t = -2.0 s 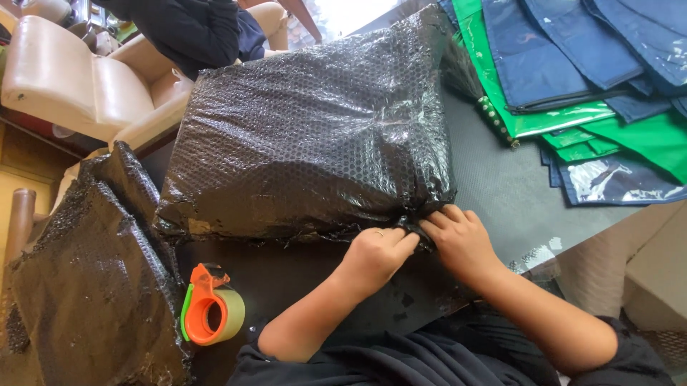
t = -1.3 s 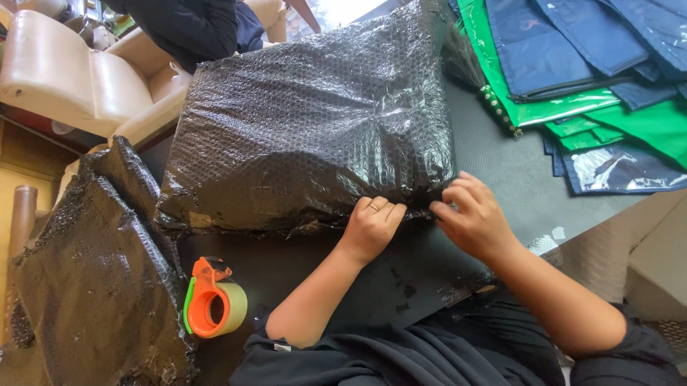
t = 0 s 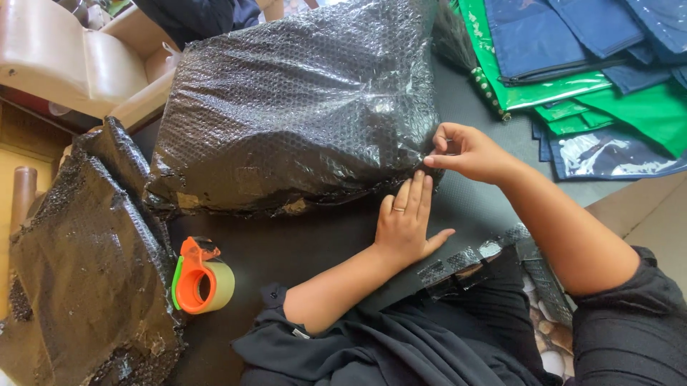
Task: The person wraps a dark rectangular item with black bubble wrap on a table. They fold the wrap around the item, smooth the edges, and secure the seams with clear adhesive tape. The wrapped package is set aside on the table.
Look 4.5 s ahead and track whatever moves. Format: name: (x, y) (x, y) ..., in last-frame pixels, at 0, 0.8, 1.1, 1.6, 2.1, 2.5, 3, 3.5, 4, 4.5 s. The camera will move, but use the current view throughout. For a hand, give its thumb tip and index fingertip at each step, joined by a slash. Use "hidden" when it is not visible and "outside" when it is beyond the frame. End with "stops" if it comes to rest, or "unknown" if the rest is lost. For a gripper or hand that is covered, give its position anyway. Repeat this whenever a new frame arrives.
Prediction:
piece of clear tape: (514, 234) (514, 234) (514, 234) (519, 224) (484, 235) (400, 187) (393, 155) (414, 149) (413, 134) (415, 132)
left hand: (454, 227)/(429, 179) (463, 221)/(446, 176) (480, 216)/(459, 171) (482, 212)/(459, 171) (474, 213)/(454, 174) (468, 217)/(453, 194) (469, 216)/(453, 218) (468, 208)/(451, 176) (469, 214)/(452, 182) (470, 217)/(453, 186)
right hand: (427, 161)/(443, 151) (576, 244)/(563, 237) (538, 255)/(530, 249) (526, 235)/(529, 246) (503, 234)/(506, 237) (420, 169)/(432, 182) (408, 152)/(409, 166) (405, 164)/(409, 132) (399, 152)/(417, 117) (399, 155)/(418, 115)

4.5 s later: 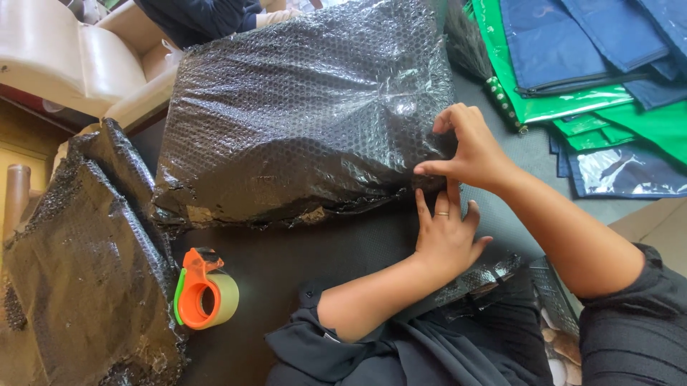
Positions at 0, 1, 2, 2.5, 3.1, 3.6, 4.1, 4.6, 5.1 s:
black bubble-wrapped package: (307, 116) (307, 116) (307, 116) (315, 119) (311, 145) (305, 132) (316, 139) (316, 124) (314, 119)
left hand: (488, 237)/(471, 205) (459, 253)/(462, 225) (417, 205)/(424, 197) (438, 203)/(434, 174) (405, 268)/(403, 217) (318, 277)/(341, 227) (262, 240)/(225, 215) (264, 255)/(245, 229) (233, 252)/(170, 240)
right hand: (417, 172)/(438, 131) (442, 194)/(442, 143) (455, 162)/(459, 132) (455, 169)/(448, 154) (435, 96)/(449, 55) (434, 131)/(459, 127) (377, 319)/(337, 291) (456, 110)/(459, 68) (464, 98)/(462, 57)

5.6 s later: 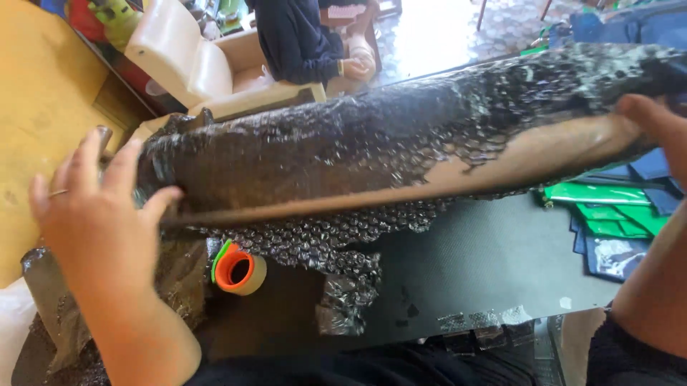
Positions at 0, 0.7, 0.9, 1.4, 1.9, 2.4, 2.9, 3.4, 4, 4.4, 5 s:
black bubble-wrapped package: (392, 150) (360, 126) (354, 124) (357, 117) (356, 121) (357, 118) (351, 122) (344, 125) (355, 125) (359, 128) (359, 113)
left hand: (190, 193)/(147, 151) (322, 143)/(336, 131) (336, 146)/(334, 126) (332, 137)/(334, 112) (348, 96)/(335, 83) (335, 134)/(331, 91) (314, 102)/(316, 108) (309, 107)/(314, 99) (324, 116)/(327, 117) (336, 122)/(329, 108) (338, 108)/(337, 102)

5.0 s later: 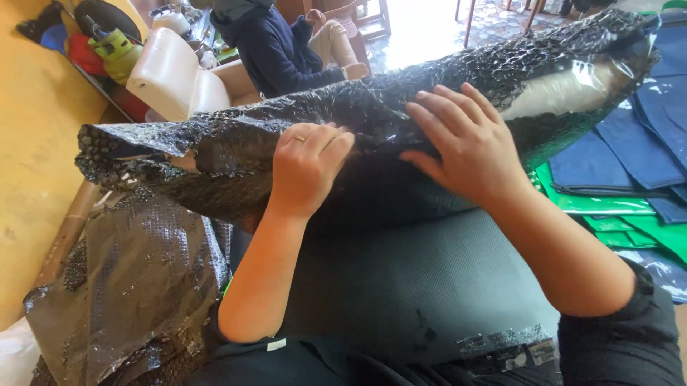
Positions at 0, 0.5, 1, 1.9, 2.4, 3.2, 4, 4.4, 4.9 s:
black bubble-wrapped package: (370, 145) (370, 139) (374, 137) (364, 136) (361, 132) (355, 147) (347, 139) (351, 137) (356, 143)
piece of clear tape: (534, 332) (534, 332) (534, 332) (534, 332) (534, 332) (534, 332) (523, 329) (417, 179) (369, 104)
left hand: (352, 142)/(351, 137) (358, 129)/(346, 120) (353, 116)/(349, 114) (356, 107)/(354, 113) (354, 89)/(350, 90) (349, 86)/(343, 89) (352, 100)/(354, 92) (357, 118)/(361, 111) (354, 118)/(348, 144)
right hand: (396, 154)/(404, 101) (415, 114)/(421, 120) (397, 112)/(396, 84) (437, 102)/(430, 91) (647, 303)/(664, 293) (559, 355)/(560, 348) (522, 335)/(534, 328) (433, 168)/(446, 144) (380, 114)/(379, 89)

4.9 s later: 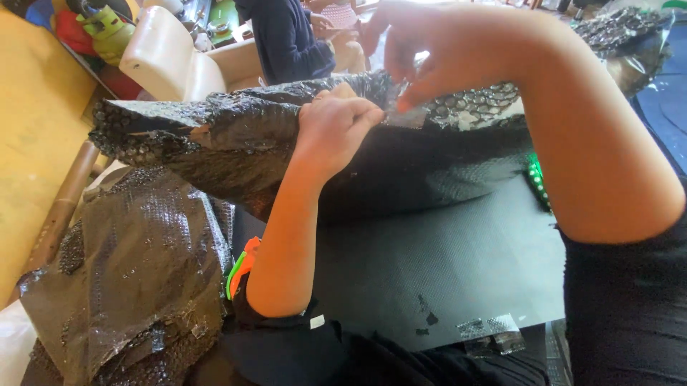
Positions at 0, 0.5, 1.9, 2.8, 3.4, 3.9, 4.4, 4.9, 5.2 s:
black bubble-wrapped package: (376, 134) (379, 129) (381, 125) (382, 124) (395, 115) (395, 168) (449, 165) (441, 151) (438, 155)
left hand: (375, 109)/(367, 135) (377, 105)/(372, 124) (380, 99)/(369, 111) (374, 117)/(367, 106) (371, 111)/(366, 87) (166, 235)/(115, 217) (321, 269)/(320, 261) (359, 273)/(345, 256) (326, 264)/(322, 266)
right hand: (405, 105)/(405, 80) (405, 121)/(368, 83) (401, 106)/(391, 101) (397, 110)/(378, 86) (463, 100)/(468, 79) (515, 184)/(496, 173) (516, 185)/(515, 188) (401, 265)/(389, 253) (373, 263)/(357, 244)

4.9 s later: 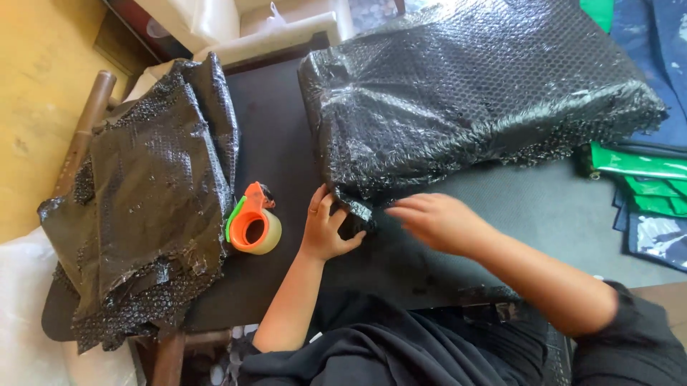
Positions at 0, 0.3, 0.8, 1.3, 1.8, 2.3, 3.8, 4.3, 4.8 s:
black bubble-wrapped package: (472, 94) (468, 99) (466, 99) (479, 95) (557, 86) (430, 65) (383, 60) (384, 70) (398, 67)
left hand: (363, 227)/(349, 208) (329, 214)/(324, 216) (331, 203)/(320, 186) (373, 248)/(377, 210) (424, 230)/(452, 163) (295, 121)/(290, 82) (274, 103)/(234, 44) (288, 112)/(283, 87) (316, 123)/(301, 108)
right hand: (408, 223)/(397, 209) (380, 218)/(364, 196) (398, 217)/(391, 204) (434, 186)/(427, 179) (498, 167)/(510, 160) (340, 138)/(356, 110) (281, 77)/(278, 70) (334, 46)/(352, 14) (302, 94)/(301, 83)

